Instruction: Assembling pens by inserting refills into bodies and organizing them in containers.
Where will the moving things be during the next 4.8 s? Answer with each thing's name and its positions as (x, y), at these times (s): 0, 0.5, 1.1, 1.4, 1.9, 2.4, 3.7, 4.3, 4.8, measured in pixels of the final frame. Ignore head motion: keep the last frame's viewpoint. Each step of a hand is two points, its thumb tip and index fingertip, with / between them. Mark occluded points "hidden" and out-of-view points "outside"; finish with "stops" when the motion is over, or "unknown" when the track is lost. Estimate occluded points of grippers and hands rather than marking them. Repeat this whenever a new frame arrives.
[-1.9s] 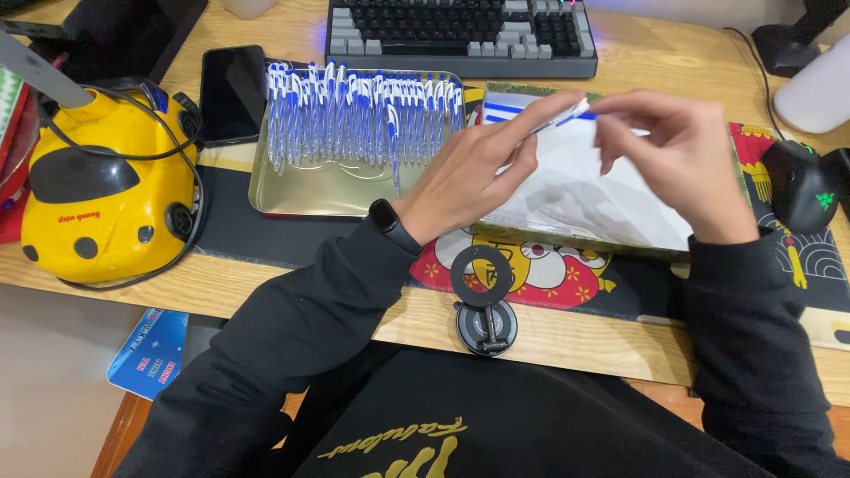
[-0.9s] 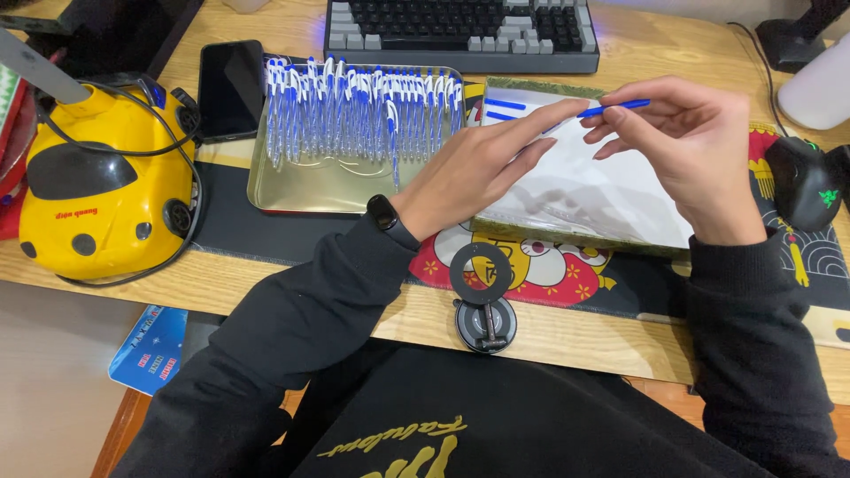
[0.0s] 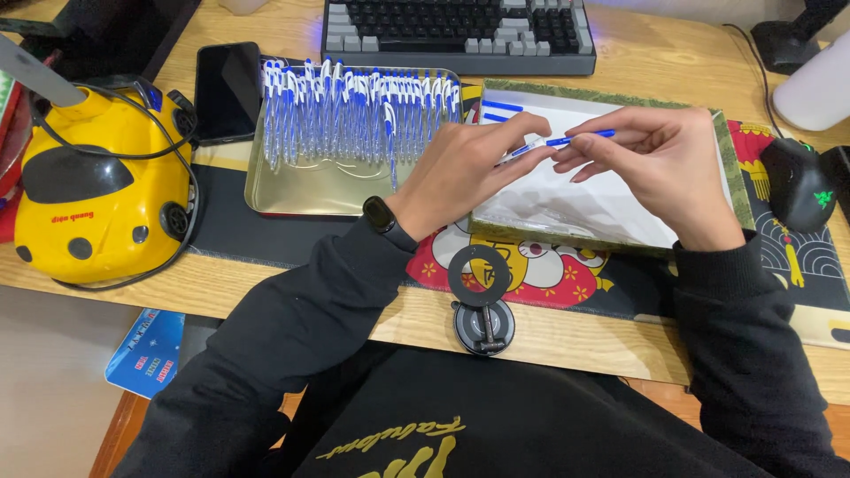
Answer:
clear pen with white clip: (526, 149) (545, 145) (527, 150) (528, 153) (539, 139) (559, 129) (391, 60) (338, 69) hidden
blue pen plunger: (582, 137) (576, 144) (585, 142) (577, 151) (588, 141) (615, 125) (395, 53) hidden hidden
left hand: (547, 157)/(542, 137) (546, 150)/(545, 144) (552, 163)/(542, 149) (552, 164)/(531, 154) (549, 154)/(545, 130) (547, 142)/(558, 122) (380, 75)/(385, 75) (324, 81)/(328, 92) (521, 159)/(522, 158)
right hand: (573, 138)/(567, 141) (561, 147)/(560, 158) (566, 146)/(560, 149) (556, 157)/(552, 155) (560, 143)/(554, 148) (644, 114)/(588, 122) (560, 196)/(558, 203) (589, 276)/(550, 234) (557, 240)/(560, 222)

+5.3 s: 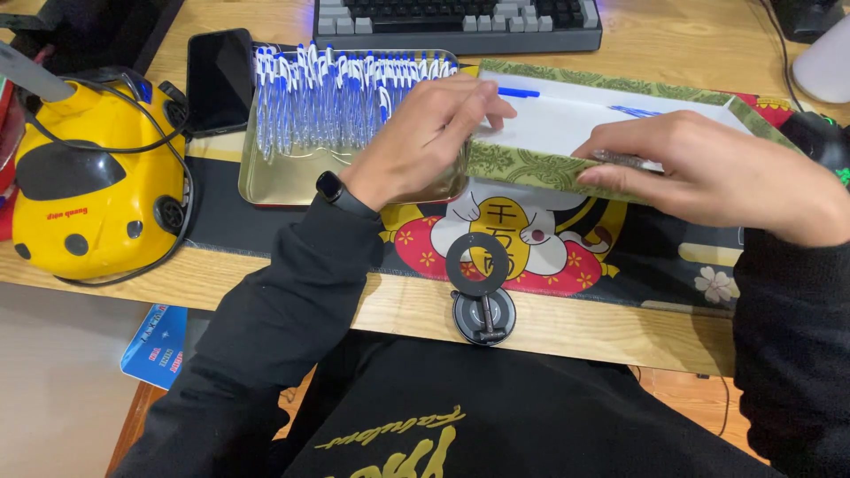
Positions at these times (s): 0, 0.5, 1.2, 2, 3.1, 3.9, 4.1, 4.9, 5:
shallow green box with white interior: (624, 133) (607, 145) (612, 139) (616, 170) (599, 172) stops
clear pen with white clip: (385, 109) (385, 109) (385, 109) (385, 109) (385, 109) hidden hidden (516, 136) (523, 142)
left hand: (486, 95)/(510, 122) (518, 138)/(476, 164) (525, 158)/(480, 189) (532, 182)/(501, 210) (511, 127)/(493, 158) (392, 109)/(392, 109) (393, 105)/(392, 93) (541, 157)/(564, 96) (548, 166)/(577, 99)
right hand: (590, 185)/(581, 180) (537, 200)/(525, 193) (568, 212)/(552, 216) (526, 241)/(529, 224) (516, 243)/(504, 227) (518, 239)/(508, 226) (516, 240)/(509, 227) (548, 174)/(538, 132) (547, 171)/(536, 140)

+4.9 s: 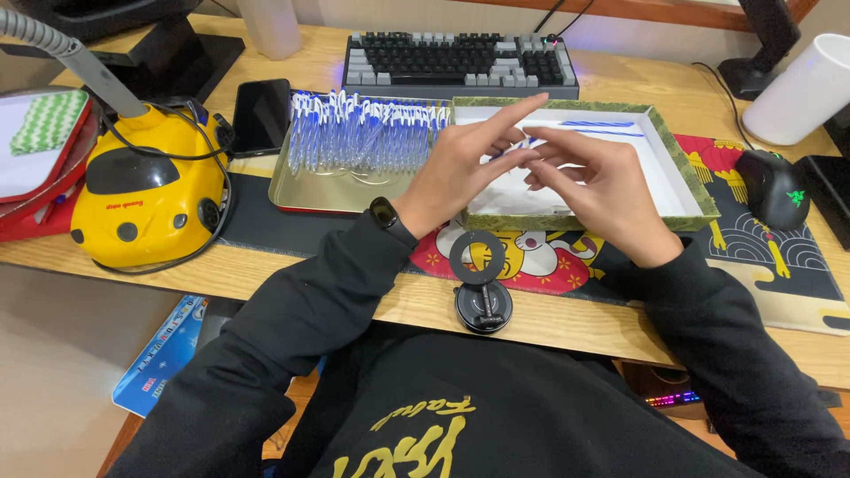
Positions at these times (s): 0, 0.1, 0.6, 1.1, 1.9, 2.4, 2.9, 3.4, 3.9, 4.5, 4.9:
clear pen with white clip: (511, 149) (517, 152) (522, 140) (528, 141) (527, 133) (524, 139) (540, 138) (519, 115) (498, 91) (464, 81) (465, 86)
blue pen plunger: hidden hidden (575, 124) (561, 131) (554, 119) (550, 125) (569, 127) (588, 124) (519, 163) (481, 139) hidden
left hand: (531, 154)/(545, 97) (537, 159)/(554, 96) (526, 142)/(537, 135) (526, 146)/(539, 136) (511, 144)/(540, 119) (503, 167)/(540, 127) (529, 143)/(559, 120) (497, 157)/(574, 120) (485, 104)/(512, 71) (469, 86)/(482, 51) (468, 89)/(481, 54)
right hand: (537, 168)/(527, 133) (536, 165)/(527, 139) (575, 131)/(573, 116) (515, 185)/(501, 185) (502, 179)/(516, 200) (506, 177)/(520, 210) (576, 119)/(567, 168) (593, 104)/(602, 164) (535, 161)/(530, 161) (492, 146)/(496, 146) (484, 158)/(472, 147)

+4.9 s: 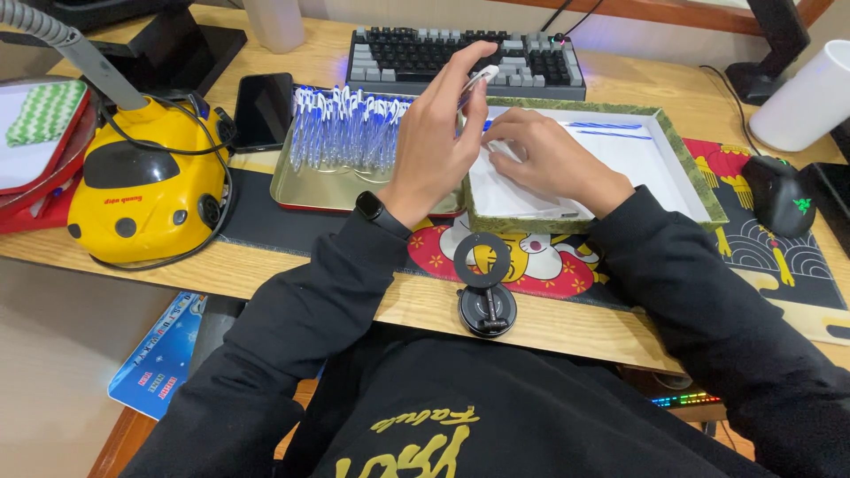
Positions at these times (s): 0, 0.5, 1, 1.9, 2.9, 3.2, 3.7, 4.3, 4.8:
clear pen with white clip: (475, 84) (482, 121) (479, 120) (525, 141) (523, 146) (523, 146) (522, 148) (511, 150) (521, 159)
thin blue ink refill: hidden hidden (518, 167) (546, 142) (600, 145) (601, 135) (584, 130) hidden hidden
left hand: (481, 87)/(496, 51) (496, 127)/(495, 117) (511, 152)/(511, 149) (479, 149)/(523, 141) (483, 151)/(521, 142) (486, 151)/(521, 143) (488, 152)/(522, 145) (505, 152)/(525, 147) (511, 161)/(524, 153)
right hand: (493, 157)/(480, 146) (500, 145)/(488, 135) (519, 153)/(513, 149) (570, 142)/(562, 145) (614, 154)/(612, 158) (620, 156)/(618, 149) (603, 153)/(595, 142) (538, 163)/(523, 151) (528, 170)/(522, 164)

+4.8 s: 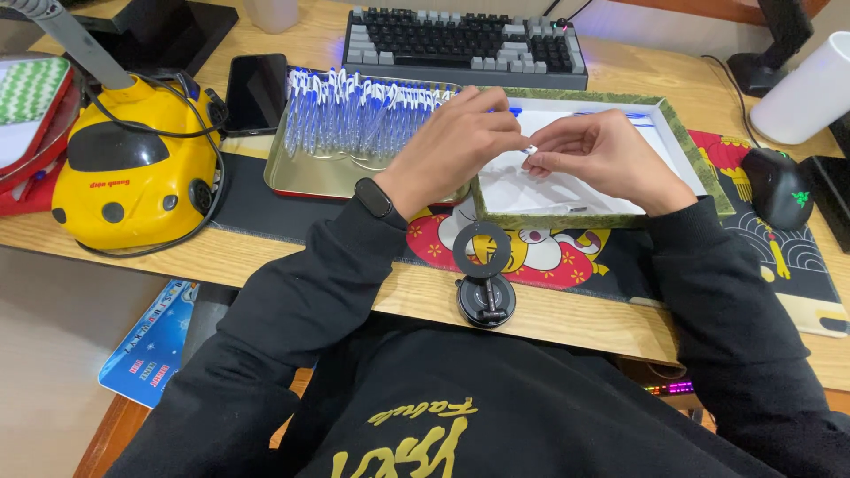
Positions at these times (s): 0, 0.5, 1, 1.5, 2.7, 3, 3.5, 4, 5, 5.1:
shallow green box with white interior: (590, 158) (590, 158) (581, 161) (592, 164) (595, 176) stops
clear pen with white clip: (525, 149) (533, 133) (547, 151) (554, 183) (539, 207) stops
left hand: (513, 150)/(527, 142) (516, 139)/(536, 119) (536, 163)/(553, 148) (554, 187)/(551, 191) (533, 180)/(490, 191) (513, 120)/(488, 147) (458, 121)/(443, 90) (457, 137)/(440, 117) (462, 155)/(443, 171) (463, 161)/(444, 177)
right hand: (531, 160)/(525, 154) (570, 131)/(553, 131) (677, 202)/(663, 210) (686, 209)/(698, 221) (641, 251)/(663, 265) (627, 241)/(628, 239) (542, 249)/(513, 209) (539, 242)/(515, 211) (535, 232)/(513, 217) (534, 231)/(514, 217)

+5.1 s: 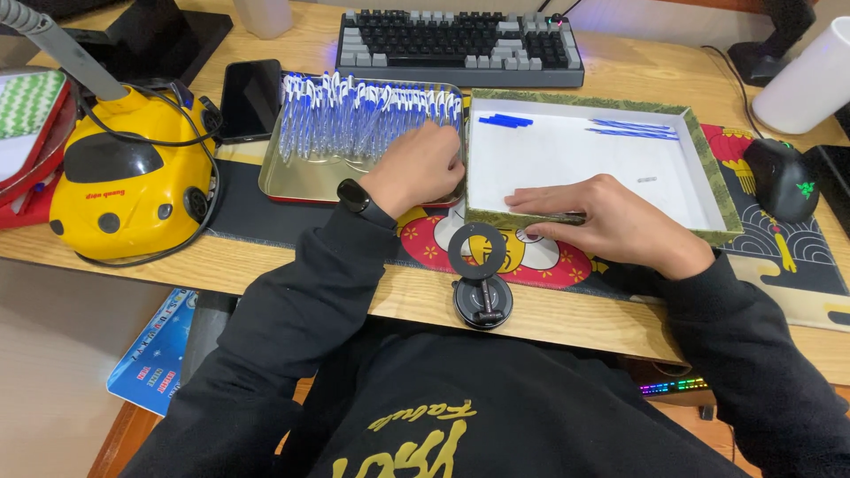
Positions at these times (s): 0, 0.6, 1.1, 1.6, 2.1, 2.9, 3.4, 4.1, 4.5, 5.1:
small clear pen tip: (645, 179) (648, 193) (669, 210) hidden hidden hidden hidden hidden hidden hidden
left hand: (457, 161)/(438, 177) (452, 173)/(424, 171) (452, 171)/(423, 177) (455, 169)/(425, 173) (455, 168)/(425, 170) (453, 168)/(425, 171) (451, 169)/(425, 168) (451, 170)/(425, 168) (453, 171)/(422, 202) (456, 179)/(442, 210)
right hand: (528, 230)/(508, 216) (660, 212)/(643, 201) (671, 207)/(682, 210) (674, 214)/(689, 221) (675, 217)/(681, 218) (677, 217)/(695, 222) (673, 220)/(729, 244) (664, 210)/(715, 235) (554, 174)/(584, 188) (505, 205)/(514, 210)

